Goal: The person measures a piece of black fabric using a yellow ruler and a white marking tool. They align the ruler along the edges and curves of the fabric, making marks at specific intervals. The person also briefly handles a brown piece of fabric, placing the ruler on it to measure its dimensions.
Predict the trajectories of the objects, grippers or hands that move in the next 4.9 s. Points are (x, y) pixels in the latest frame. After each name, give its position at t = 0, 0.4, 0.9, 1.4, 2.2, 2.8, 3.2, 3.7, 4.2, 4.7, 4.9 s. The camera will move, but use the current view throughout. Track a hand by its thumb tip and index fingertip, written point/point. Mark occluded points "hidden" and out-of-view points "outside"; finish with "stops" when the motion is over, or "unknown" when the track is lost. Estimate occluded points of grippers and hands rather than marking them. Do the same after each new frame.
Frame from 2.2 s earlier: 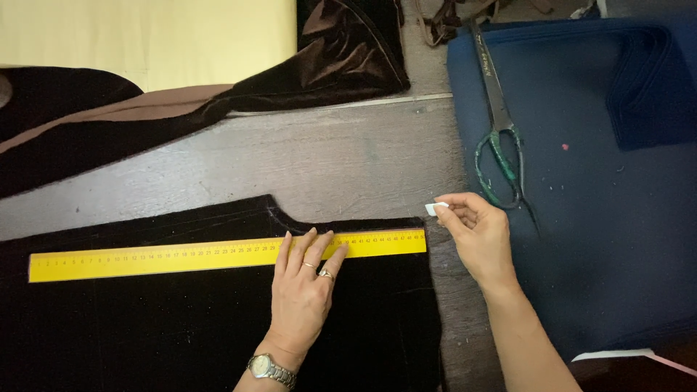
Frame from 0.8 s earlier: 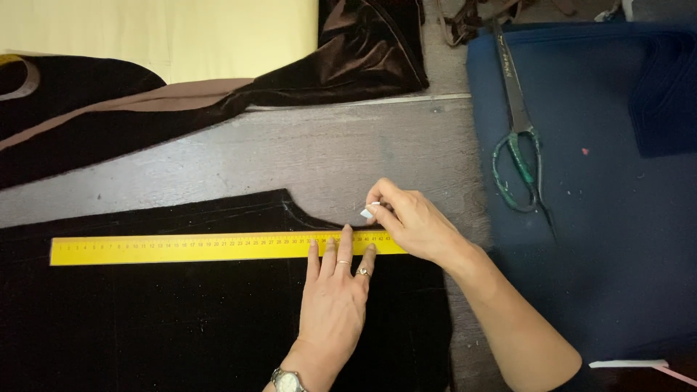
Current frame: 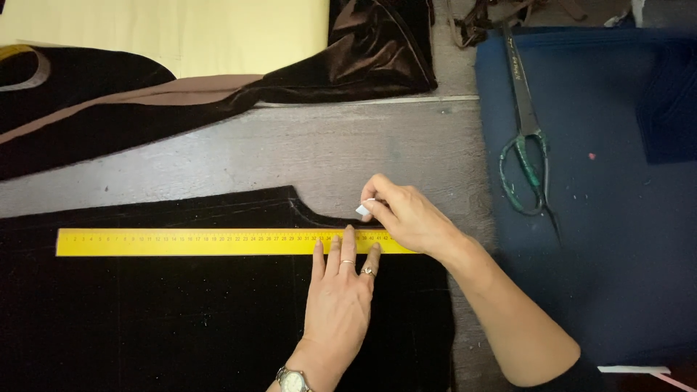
white tailor's chalk: (364, 208) (366, 212) (365, 214) (367, 217) (382, 205) (370, 215) (362, 209) (363, 218) stops
right hand: (366, 202)/(369, 208) (367, 206)/(371, 211) (366, 207)/(368, 210) (368, 210)/(372, 213) (385, 200)/(388, 203) (370, 209)/(376, 210) (364, 203)/(370, 206) (364, 209)/(369, 214) (364, 208)/(369, 212) (364, 218)/(364, 215) (360, 217)/(360, 219)

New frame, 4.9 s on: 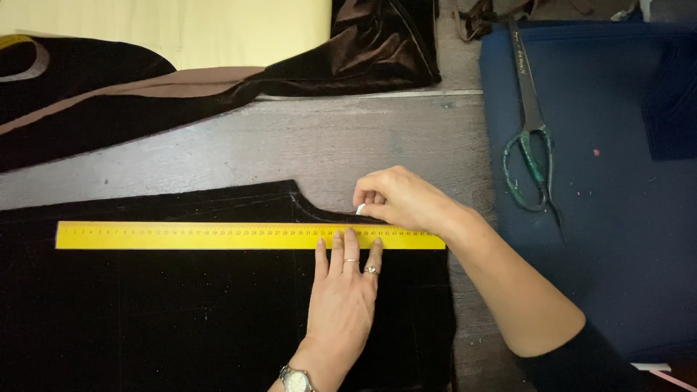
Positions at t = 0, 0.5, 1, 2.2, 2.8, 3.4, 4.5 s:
yellow ruler: (251, 235) (252, 235) (251, 234) (252, 234) (243, 235) (314, 147) (306, 116)
white tailor's chalk: (360, 209) (349, 211) hidden (449, 220) (369, 255) (398, 162) (392, 161)
left hand: (376, 279)/(378, 241) (392, 275)/(399, 238) (395, 270)/(405, 236) (409, 265)/(427, 227) (300, 249)/(297, 216) (237, 267)/(229, 249) (163, 311)/(167, 299)
right hand: (361, 212)/(361, 214) (350, 212)/(352, 218) (383, 210)/(382, 216) (454, 208)/(456, 218) (376, 253)/(372, 254) (404, 164)/(405, 159) (450, 325)/(453, 331)

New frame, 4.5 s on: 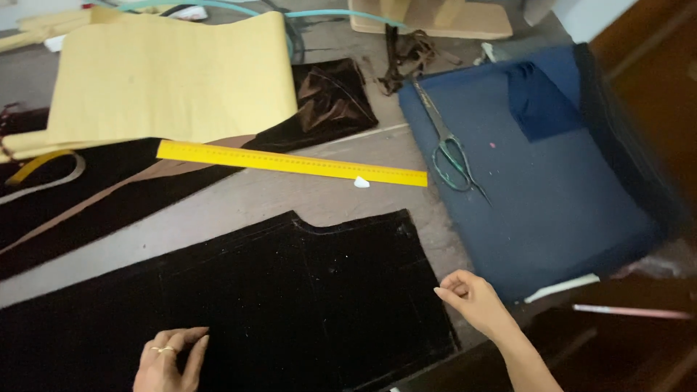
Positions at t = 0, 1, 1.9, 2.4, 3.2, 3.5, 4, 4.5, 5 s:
black velvet trouser piece with brown reverse: (240, 310) (267, 294) (275, 296) (277, 299) (283, 302) (284, 303) (280, 307) (290, 313) (288, 307)
left hand: (209, 341)/(210, 332) (400, 332)/(403, 307) (364, 313)/(368, 303) (368, 312)/(366, 302) (368, 307)/(371, 306) (382, 305)/(371, 307) (368, 305)/(362, 309) (263, 293)/(266, 290) (391, 311)/(398, 298)
right hand: (439, 288)/(443, 293) (439, 312)/(441, 308) (440, 312)/(444, 300) (436, 311)/(442, 301) (448, 299)/(449, 298) (446, 291)/(455, 297) (445, 286)/(453, 292) (444, 287)/(452, 293) (406, 216)/(407, 216)

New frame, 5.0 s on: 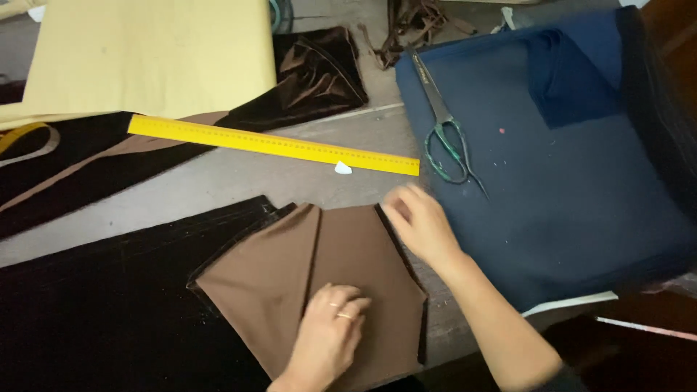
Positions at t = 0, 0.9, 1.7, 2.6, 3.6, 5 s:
yellow ruler: (274, 146) (272, 146) (375, 368) outside outside outside
white tailor's chalk: (343, 168) (386, 185) outside outside outside (391, 293)
black velvet trouser piece with brown reverse: (245, 299) (284, 285) stops
left hand: (355, 314)/(364, 301) (252, 148)/(262, 133) (346, 346)/(382, 336) (360, 330)/(380, 313) (360, 329)/(381, 315) (364, 346)/(383, 320)
right hand: (387, 209)/(388, 209) (388, 191)/(387, 183) outside outside outside (392, 293)/(387, 290)

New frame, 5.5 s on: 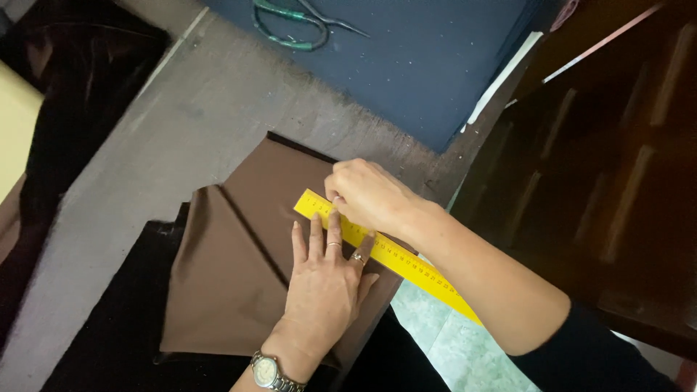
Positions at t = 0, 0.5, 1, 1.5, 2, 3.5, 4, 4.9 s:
yellow ruler: (452, 297) (456, 296) (458, 297) (508, 280) (502, 269) (508, 277) (504, 273) (501, 271)
white tailor's chalk: (379, 237) (413, 271) (446, 303) (485, 281) (491, 276) (497, 284) (494, 282) (493, 280)
left hand: (377, 276)/(370, 235) (373, 275)/(370, 233) (357, 251)/(355, 222) (380, 237)/(380, 209) (384, 228)/(385, 205) (409, 223)/(418, 200) stops
right hand: (335, 204)/(338, 208) (448, 276)/(445, 284) (448, 307)/(443, 301) (491, 283)/(484, 283) (497, 279)/(488, 279) (504, 284)/(496, 285) (502, 282)/(492, 282) (499, 279)/(491, 280)

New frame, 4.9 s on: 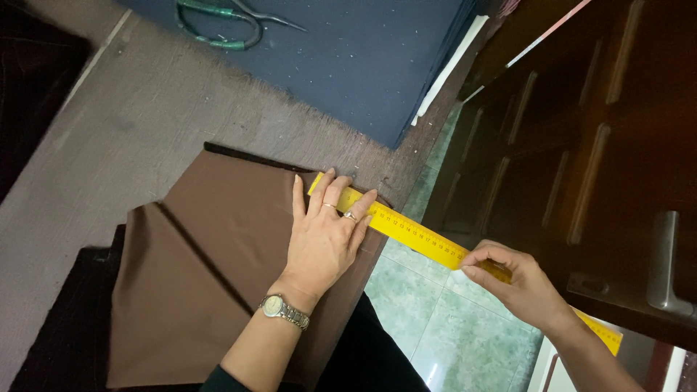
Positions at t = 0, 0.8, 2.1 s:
yellow ruler: (464, 262) (444, 251) (442, 255)
white tailor's chalk: (460, 271) (307, 166) (448, 277)
right hand: (466, 270)/(458, 271) (315, 167)/(309, 162) (452, 276)/(454, 276)

